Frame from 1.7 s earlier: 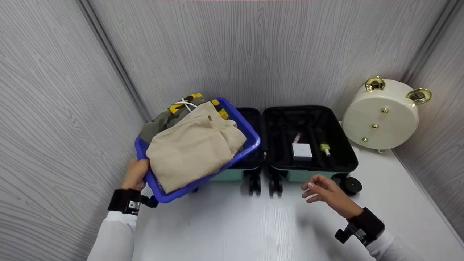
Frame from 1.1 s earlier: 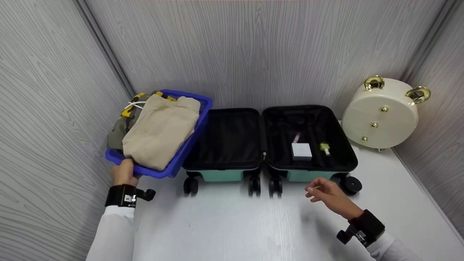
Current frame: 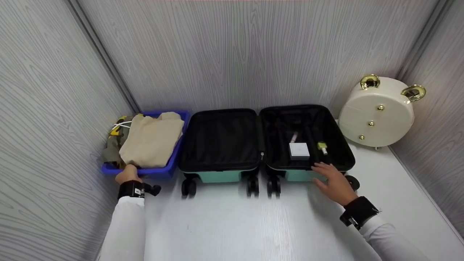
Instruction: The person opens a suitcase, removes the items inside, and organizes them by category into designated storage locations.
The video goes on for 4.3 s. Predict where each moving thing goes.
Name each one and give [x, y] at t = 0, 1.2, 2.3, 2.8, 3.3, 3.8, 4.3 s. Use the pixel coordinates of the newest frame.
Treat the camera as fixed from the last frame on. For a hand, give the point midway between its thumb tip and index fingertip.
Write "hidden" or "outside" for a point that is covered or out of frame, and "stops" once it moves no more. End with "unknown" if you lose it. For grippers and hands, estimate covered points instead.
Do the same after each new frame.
right hand: [309, 170] [310, 168] [293, 166] [293, 165] [341, 134] [385, 109] [389, 95]

